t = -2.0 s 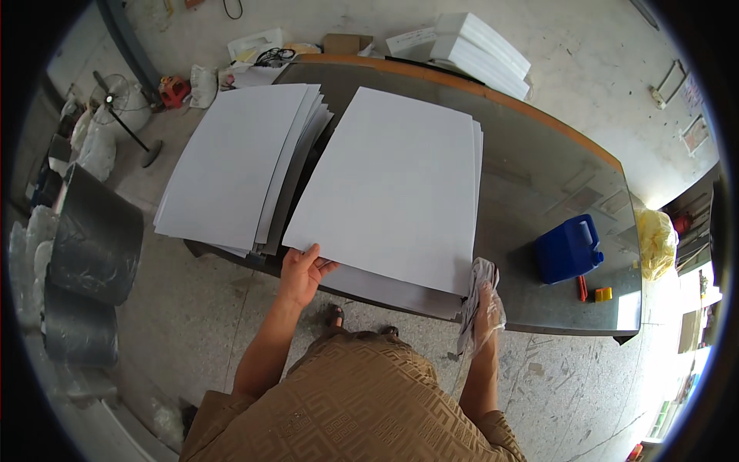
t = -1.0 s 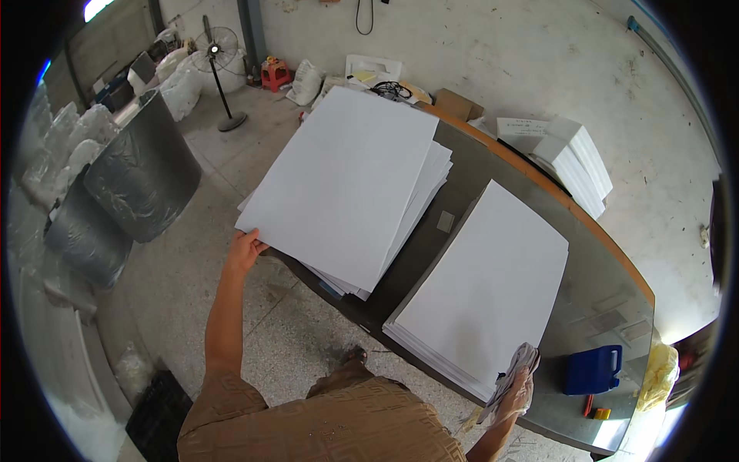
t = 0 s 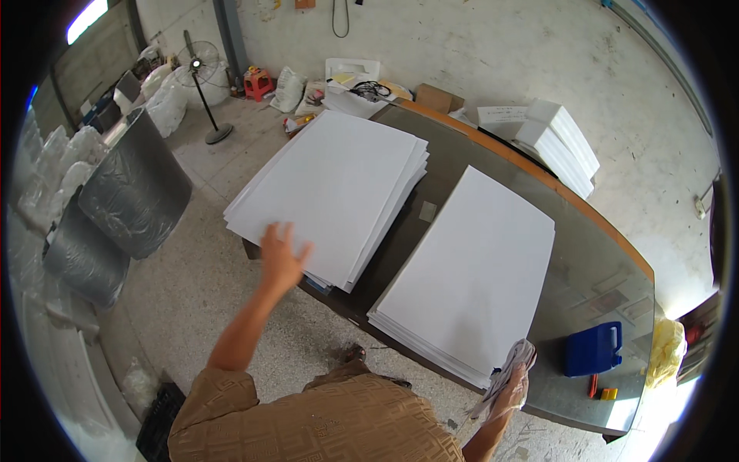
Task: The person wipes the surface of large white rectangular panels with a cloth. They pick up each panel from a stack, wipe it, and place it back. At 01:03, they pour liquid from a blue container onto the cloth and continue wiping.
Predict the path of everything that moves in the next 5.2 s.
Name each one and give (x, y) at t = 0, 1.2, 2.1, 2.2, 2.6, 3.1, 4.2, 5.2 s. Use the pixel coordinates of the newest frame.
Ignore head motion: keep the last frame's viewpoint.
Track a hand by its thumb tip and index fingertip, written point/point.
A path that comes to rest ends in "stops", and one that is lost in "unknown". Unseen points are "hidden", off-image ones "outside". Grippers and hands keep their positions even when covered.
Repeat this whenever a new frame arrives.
grey wiping cloth: (510, 370) (406, 304) (469, 183) (474, 169) (467, 227) (468, 267) (507, 264) (500, 333)
left hand: (310, 246)/(291, 222) (397, 346)/(403, 331) (402, 360)/(400, 351) (394, 362)/(395, 358) (400, 359)/(396, 346) (396, 361)/(392, 349) (393, 358)/(383, 346) (393, 358)/(381, 344)
right hand: (522, 365)/(515, 360) (404, 316)/(406, 294) (466, 190)/(468, 180) (474, 176)/(475, 166) (465, 238)/(470, 224) (469, 280)/(467, 262) (502, 274)/(508, 259) (493, 345)/(502, 326)

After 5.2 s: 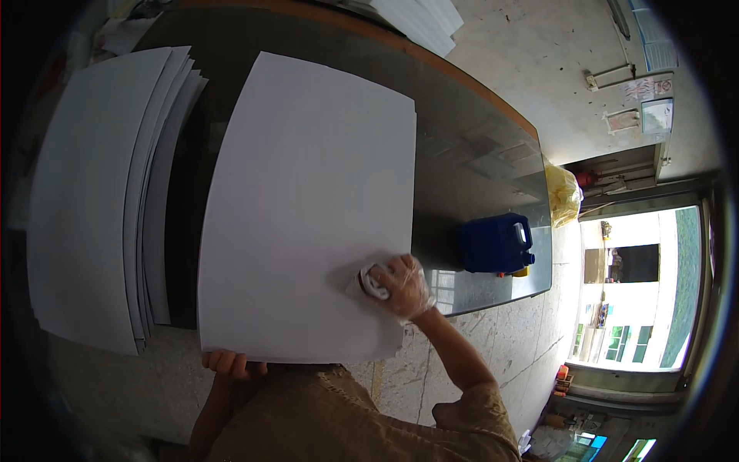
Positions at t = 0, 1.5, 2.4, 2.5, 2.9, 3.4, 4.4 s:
large white panel: (312, 206) (312, 206) (305, 196) (301, 202) (311, 196) (107, 149) (96, 186)
grey wiping cloth: (374, 280) (315, 295) (405, 316) (400, 316) (402, 314) (372, 286) (406, 295)
left hand: (264, 363)/(243, 358) (247, 352)/(247, 343) (205, 326)/(199, 313) (197, 329)/(187, 316) (237, 330)/(236, 310) (57, 322)/(53, 301) (50, 298)/(52, 289)
right hand: (370, 295)/(374, 273) (319, 313)/(317, 291) (418, 308)/(401, 298) (411, 308)/(396, 298) (419, 305)/(399, 294) (409, 257)/(400, 247) (400, 296)/(396, 277)

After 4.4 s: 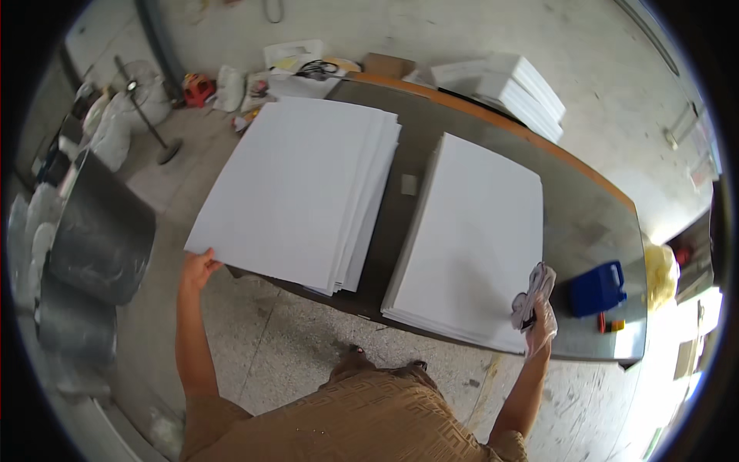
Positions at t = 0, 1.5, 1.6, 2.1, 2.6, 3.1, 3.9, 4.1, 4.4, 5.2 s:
grey wiping cloth: (535, 293) (437, 217) (422, 265) (420, 253) (430, 242) (456, 261) (483, 193) (424, 311) (452, 158) (493, 153)
left hand: (208, 245)/(211, 241) (419, 342)/(419, 330) (421, 342)/(420, 330) (423, 344)/(421, 331) (419, 346)/(419, 332) (419, 346)/(418, 333) (421, 343)/(420, 331) (421, 344)/(421, 335) (421, 346)/(420, 336) (404, 341)/(411, 340)
right hand: (532, 291)/(528, 283) (424, 229)/(425, 214) (418, 269)/(415, 250) (420, 251)/(416, 235) (428, 243)/(429, 223) (454, 265)/(456, 248) (472, 203)/(481, 195) (423, 328)/(417, 301) (444, 162)/(451, 154) (481, 148)/(485, 152)

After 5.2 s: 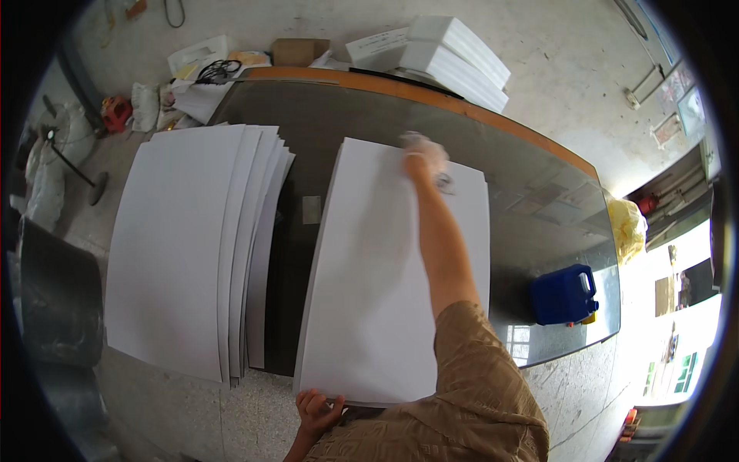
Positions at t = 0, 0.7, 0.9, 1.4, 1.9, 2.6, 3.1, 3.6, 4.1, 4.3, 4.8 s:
grey wiping cloth: (420, 150) (412, 333) (431, 274) (444, 371) (368, 368) (369, 359) (343, 261) (347, 315) (359, 288) (370, 236) (389, 310)
right hand: (404, 146)/(410, 149) (408, 344)/(408, 320) (431, 285)/(436, 264) (438, 382)/(446, 362) (363, 386)/(359, 362) (377, 380)/(374, 358) (343, 281)/(345, 258) (343, 304)/(337, 286) (361, 279)/(353, 267) (363, 261)/(358, 246) (396, 310)/(388, 288)

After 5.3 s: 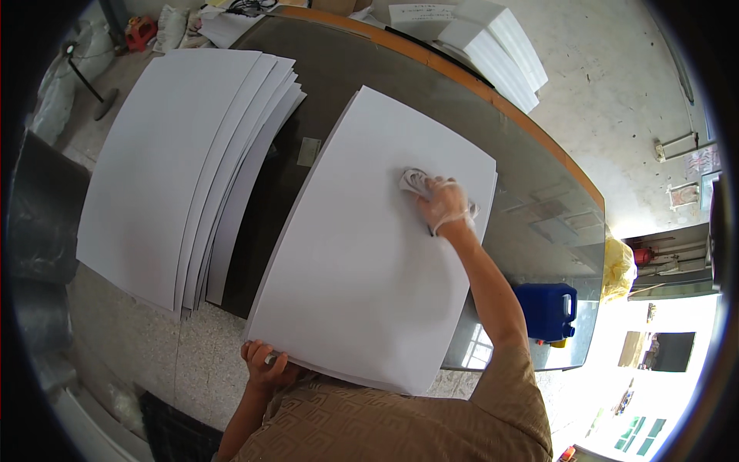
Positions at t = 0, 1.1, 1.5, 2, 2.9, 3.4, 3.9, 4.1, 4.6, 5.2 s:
grey wiping cloth: (423, 185) (296, 281) (298, 286) (314, 318) (469, 416) (291, 312) (469, 360) (453, 360) (435, 374) (439, 380)
left hand: (295, 360)/(283, 359) (292, 363)/(287, 363) (291, 361)/(286, 359) (290, 358)/(281, 355) (277, 357)/(277, 343) (264, 346)/(264, 331) (252, 326)/(242, 307) (253, 313)/(242, 297) (246, 304)/(243, 295) (272, 315)/(274, 302)
right hand: (402, 215)/(406, 196) (310, 262)/(305, 243) (298, 271)/(301, 259) (328, 291)/(329, 274) (474, 389)/(474, 391) (290, 331)/(292, 306) (469, 355)/(471, 351) (453, 356)/(454, 347) (446, 362)/(439, 346) (456, 373)/(445, 355)

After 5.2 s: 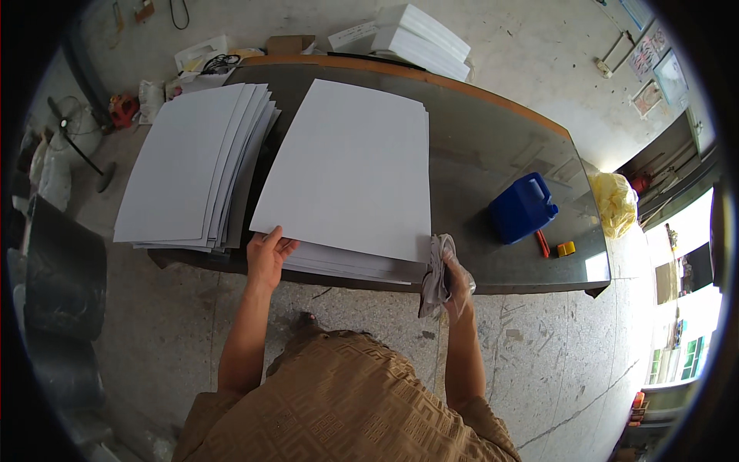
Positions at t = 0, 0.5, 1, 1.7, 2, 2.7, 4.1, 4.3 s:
large white panel: (352, 167) (360, 173) (272, 151) (182, 170) (179, 160) (179, 160) hidden hidden
grey wiping cloth: (439, 271) (417, 252) (459, 331) (448, 299) (426, 323) (458, 344) (524, 291) (522, 291)
blue plastic jug: (522, 209) (522, 209) (522, 209) (522, 209) (522, 209) (522, 209) (529, 231) (534, 250)
left hand: (280, 227)/(281, 223) (307, 244)/(312, 244) (223, 235)/(226, 229) (131, 241)/(136, 242) (179, 254)/(165, 237) (215, 236)/(202, 216) (540, 221)/(549, 221) (549, 248)/(557, 248)
right hand: (448, 254)/(436, 248) (413, 262)/(423, 253) (454, 304)/(458, 317) (475, 298)/(458, 280) (454, 321)/(434, 306) (480, 342)/(462, 330) (537, 298)/(532, 282) (532, 298)/(527, 285)

